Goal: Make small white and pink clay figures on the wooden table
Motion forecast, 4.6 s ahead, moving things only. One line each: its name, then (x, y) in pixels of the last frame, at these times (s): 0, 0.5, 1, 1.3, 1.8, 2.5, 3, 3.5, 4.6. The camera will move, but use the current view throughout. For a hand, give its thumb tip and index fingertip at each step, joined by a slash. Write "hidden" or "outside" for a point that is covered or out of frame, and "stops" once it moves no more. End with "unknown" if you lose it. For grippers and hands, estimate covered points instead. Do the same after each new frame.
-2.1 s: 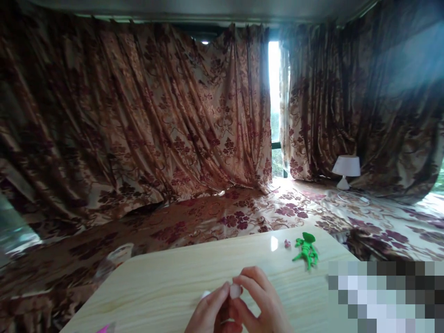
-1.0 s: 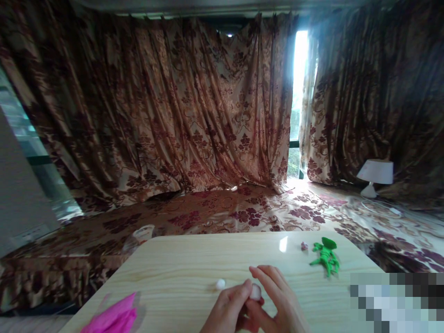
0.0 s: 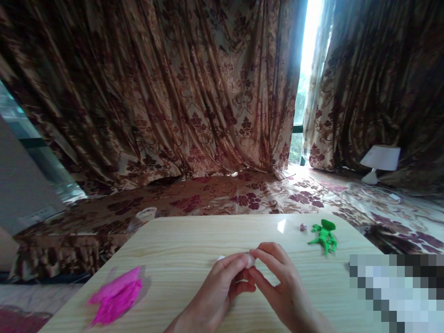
left hand: (247, 258)/(257, 264) (240, 252)/(251, 266) (246, 255)/(257, 271) (246, 252)/(261, 271) (251, 249)/(260, 273) (250, 252)/(256, 276) (253, 255)/(263, 264) (257, 259)/(264, 264) (244, 252)/(252, 249)
right hand: (255, 270)/(250, 253) (256, 271)/(251, 254) (256, 272)/(250, 260) (257, 268)/(257, 261) (260, 267)/(257, 255) (257, 273)/(250, 255) (258, 272)/(253, 251) stops

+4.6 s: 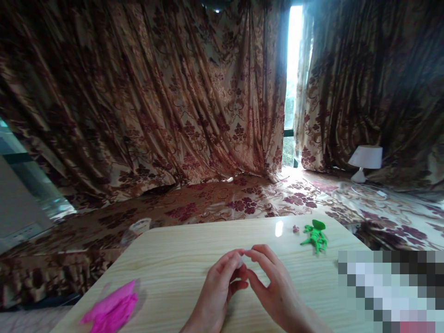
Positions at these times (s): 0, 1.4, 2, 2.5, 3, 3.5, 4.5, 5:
small white clay ball: (239, 262) (265, 258) (267, 269) (263, 261) (260, 255) (262, 259) (249, 265) (249, 265)
small white clay ball: hidden (225, 273) hidden hidden hidden (233, 269) hidden hidden
left hand: (237, 256)/(245, 253) (232, 251)/(239, 258) (242, 260)/(249, 264) (235, 256)/(235, 284) (255, 278)/(258, 279) (235, 256)/(244, 260) (249, 263)/(264, 267) unknown
right hand: (252, 271)/(244, 255) (266, 247)/(258, 249) (261, 260)/(254, 252) (264, 244)/(265, 263) (260, 254)/(258, 248) (261, 261)/(256, 254) (257, 267)/(246, 247) (193, 294)/(196, 245)

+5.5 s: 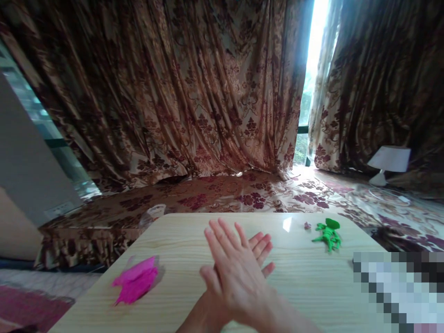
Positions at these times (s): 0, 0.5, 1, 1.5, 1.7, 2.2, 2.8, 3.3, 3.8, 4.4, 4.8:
small white clay ball: (262, 253) (262, 253) (264, 242) (259, 246) (258, 248) (258, 247) (257, 247) (257, 244) (257, 246) (257, 244) (231, 234)
small white clay ball: hidden (237, 237) hidden hidden hidden hidden hidden hidden hidden hidden (249, 266)
left hand: (234, 236)/(249, 226) (242, 238)/(243, 238) (256, 251)/(259, 246) (253, 246)/(260, 246) (254, 247)/(260, 244) (255, 248)/(262, 242) (256, 247)/(264, 246) (255, 246)/(258, 239) (250, 242)/(261, 245) (254, 246)/(262, 245) (232, 230)/(239, 233)
right hand: (213, 265)/(209, 231) (266, 249)/(258, 241) (267, 243)/(264, 239) (262, 252)/(258, 240) (262, 252)/(257, 250) (263, 250)/(261, 248) (262, 251)/(257, 242) (266, 249)/(258, 242) (261, 251)/(256, 241) (262, 252)/(256, 243) (271, 241)/(263, 234)

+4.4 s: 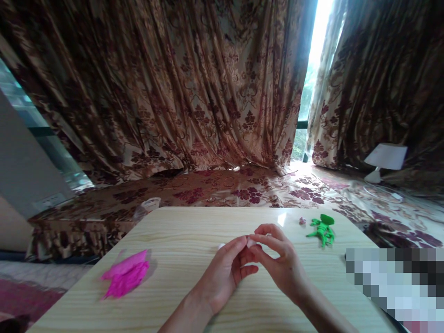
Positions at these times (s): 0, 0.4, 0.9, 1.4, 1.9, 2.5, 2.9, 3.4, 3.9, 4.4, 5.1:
small white clay ball: (250, 240) (224, 230) (223, 227) (225, 234) (228, 242) (231, 242) (226, 249) (236, 243) (238, 241) (239, 239) (234, 249)
small white clay ball: hidden (241, 262) hidden hidden hidden (274, 240) (272, 241) (268, 242) (268, 243) (267, 244) (267, 253)
left hand: (247, 242)/(255, 240) (224, 225)/(232, 229) (223, 228)/(226, 220) (223, 227)/(222, 250) (234, 231)/(239, 238) (234, 235)/(240, 231) (233, 237)/(237, 236) (237, 239)/(242, 234) (227, 229)/(225, 251) (238, 237)/(243, 233) (229, 232)/(225, 258)
right hand: (255, 248)/(249, 239) (265, 237)/(257, 229) (240, 265)/(233, 260) (261, 234)/(257, 248) (270, 229)/(262, 235) (271, 231)/(266, 235) (271, 233)/(267, 241) (267, 235)/(262, 237) (270, 230)/(268, 246) (266, 234)/(259, 237) (268, 229)/(267, 247)

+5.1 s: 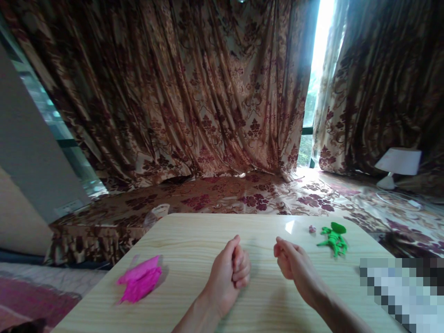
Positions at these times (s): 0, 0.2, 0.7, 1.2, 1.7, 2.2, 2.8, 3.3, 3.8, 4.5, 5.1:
small white clay ball: (245, 256) (244, 259) (243, 251) (241, 261) (247, 256) (245, 258) (246, 257) (242, 252) (244, 258) (259, 276) (258, 277)
small white clay ball: (278, 261) (278, 264) (279, 250) (275, 254) (271, 259) (276, 253) (282, 256) (277, 254) (286, 257) (268, 248) (262, 249)
left hand: (239, 239)/(236, 265) (246, 246)/(251, 248) (243, 239)/(251, 248) (250, 250)/(252, 240) (251, 255)/(254, 244) (251, 250)/(255, 244) (245, 243)/(252, 248) (246, 243)/(251, 246) (250, 249)/(253, 256) (264, 282)/(267, 277) (265, 260)/(264, 245)
right hand: (278, 237)/(277, 256) (272, 252)/(267, 248) (279, 239)/(273, 247) (279, 239)/(274, 253) (268, 256)/(265, 248) (275, 245)/(271, 244) (275, 243)/(276, 259) (275, 246)/(270, 250) (278, 246)/(277, 249) (270, 248)/(266, 240) (268, 249)/(264, 250)

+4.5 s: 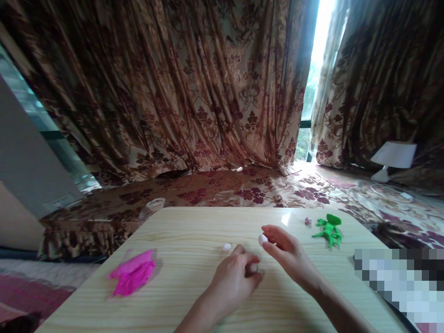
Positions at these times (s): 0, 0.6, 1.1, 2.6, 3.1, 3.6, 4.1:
small white clay ball: (263, 240) (257, 241) (255, 239) (261, 244) (256, 260) stops
bright pink clay lump: (133, 272) (133, 272) (133, 272) (133, 272) (133, 272) (134, 279) (233, 244)
left hand: (259, 273)/(262, 268) (260, 252)/(259, 237) (256, 244)/(258, 238) (230, 229)/(232, 232) (133, 260)/(133, 253) (138, 268)/(135, 263) (229, 240)/(228, 225)
right hand: (266, 240)/(262, 232) (264, 241)/(259, 242) (263, 242)/(259, 234) (265, 250)/(258, 242) (265, 253)/(257, 249) (267, 247)/(259, 250) (256, 248)/(248, 242)

